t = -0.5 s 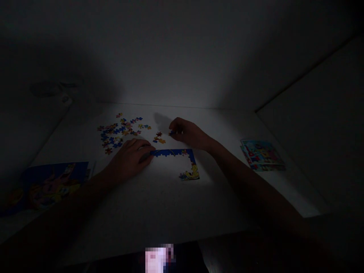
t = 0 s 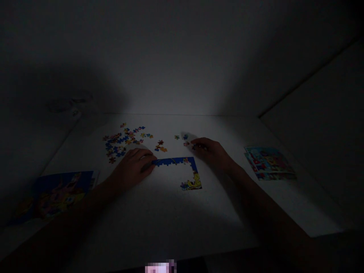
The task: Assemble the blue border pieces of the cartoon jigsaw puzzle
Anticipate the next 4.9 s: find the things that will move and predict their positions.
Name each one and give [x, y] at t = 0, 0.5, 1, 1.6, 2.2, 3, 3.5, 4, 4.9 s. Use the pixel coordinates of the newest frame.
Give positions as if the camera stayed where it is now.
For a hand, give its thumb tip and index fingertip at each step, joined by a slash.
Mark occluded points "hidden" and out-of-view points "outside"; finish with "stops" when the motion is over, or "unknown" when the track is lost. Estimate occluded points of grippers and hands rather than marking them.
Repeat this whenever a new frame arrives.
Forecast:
left hand: [153, 165]/[156, 161] [154, 165]/[157, 159] [154, 165]/[157, 160] [132, 153]/[138, 150] [105, 148]/[109, 144] [105, 144]/[108, 140] [111, 144]/[117, 139] [109, 142]/[115, 136] [93, 140]/[100, 135]

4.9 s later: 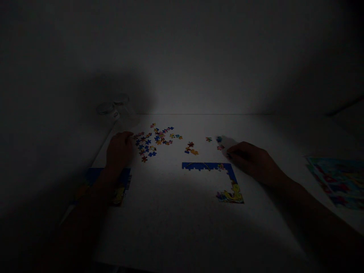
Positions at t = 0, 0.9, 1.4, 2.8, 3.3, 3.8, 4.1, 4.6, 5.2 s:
blue and yellow jigsaw piece: hidden hidden hidden [199, 166] [196, 180] [197, 183] [194, 188] [192, 191] hidden
left hand: [128, 139]/[133, 134] [134, 138]/[137, 135] [154, 129]/[158, 129] [196, 169]/[198, 163] [197, 188]/[196, 180] [197, 190]/[198, 182] [194, 192]/[191, 186] [189, 192]/[193, 190] [208, 202]/[204, 198]
right hand: [230, 155]/[228, 155] [230, 155]/[228, 154] [231, 154]/[227, 154] [227, 159]/[222, 156] [227, 161]/[221, 158] [226, 162]/[220, 159] [228, 160]/[224, 157] [237, 152]/[232, 149] [236, 151]/[232, 150]

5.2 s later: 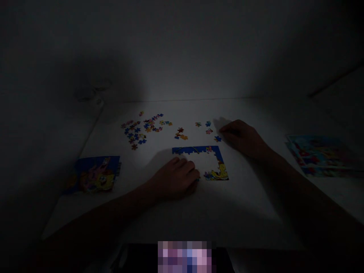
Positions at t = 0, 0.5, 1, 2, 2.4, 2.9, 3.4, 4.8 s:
blue and yellow jigsaw piece: hidden hidden hidden hidden hidden [170, 144] [177, 139] [178, 139]
left hand: [196, 181]/[192, 178] [194, 176]/[192, 174] [191, 174]/[190, 173] [172, 164]/[169, 168] [159, 141]/[156, 146] [164, 148]/[168, 144] [168, 146]/[176, 138] [166, 143]/[170, 134]
right hand: [223, 134]/[219, 133] [223, 133]/[220, 132] [231, 133]/[223, 131] [234, 136]/[226, 133] [234, 136]/[226, 133] [230, 135]/[225, 134] [229, 135]/[226, 134] unknown

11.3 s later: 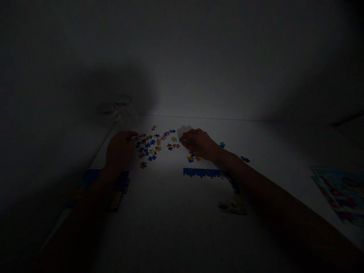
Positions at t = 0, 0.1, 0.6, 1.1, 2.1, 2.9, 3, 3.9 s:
right hand: [183, 144]/[179, 141] [183, 143]/[179, 141] [183, 143]/[179, 141] [183, 143]/[179, 141] [184, 143]/[179, 141] [184, 143]/[183, 142] [184, 143]/[183, 142] [184, 143]/[186, 145]

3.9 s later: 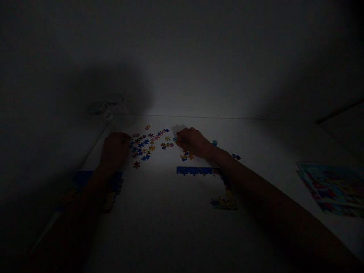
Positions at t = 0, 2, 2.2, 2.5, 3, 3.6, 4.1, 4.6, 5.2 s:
left hand: [126, 140]/[130, 139] [137, 150]/[140, 148] [133, 147]/[136, 144] [130, 149]/[133, 146] [136, 145]/[132, 146] [133, 149]/[131, 141] [135, 149]/[131, 144] [137, 148]/[130, 145] [133, 149]/[130, 144]
right hand: [178, 143]/[180, 145] outside outside [153, 252]/[154, 246] [155, 235]/[152, 228] [155, 231]/[151, 226] stops

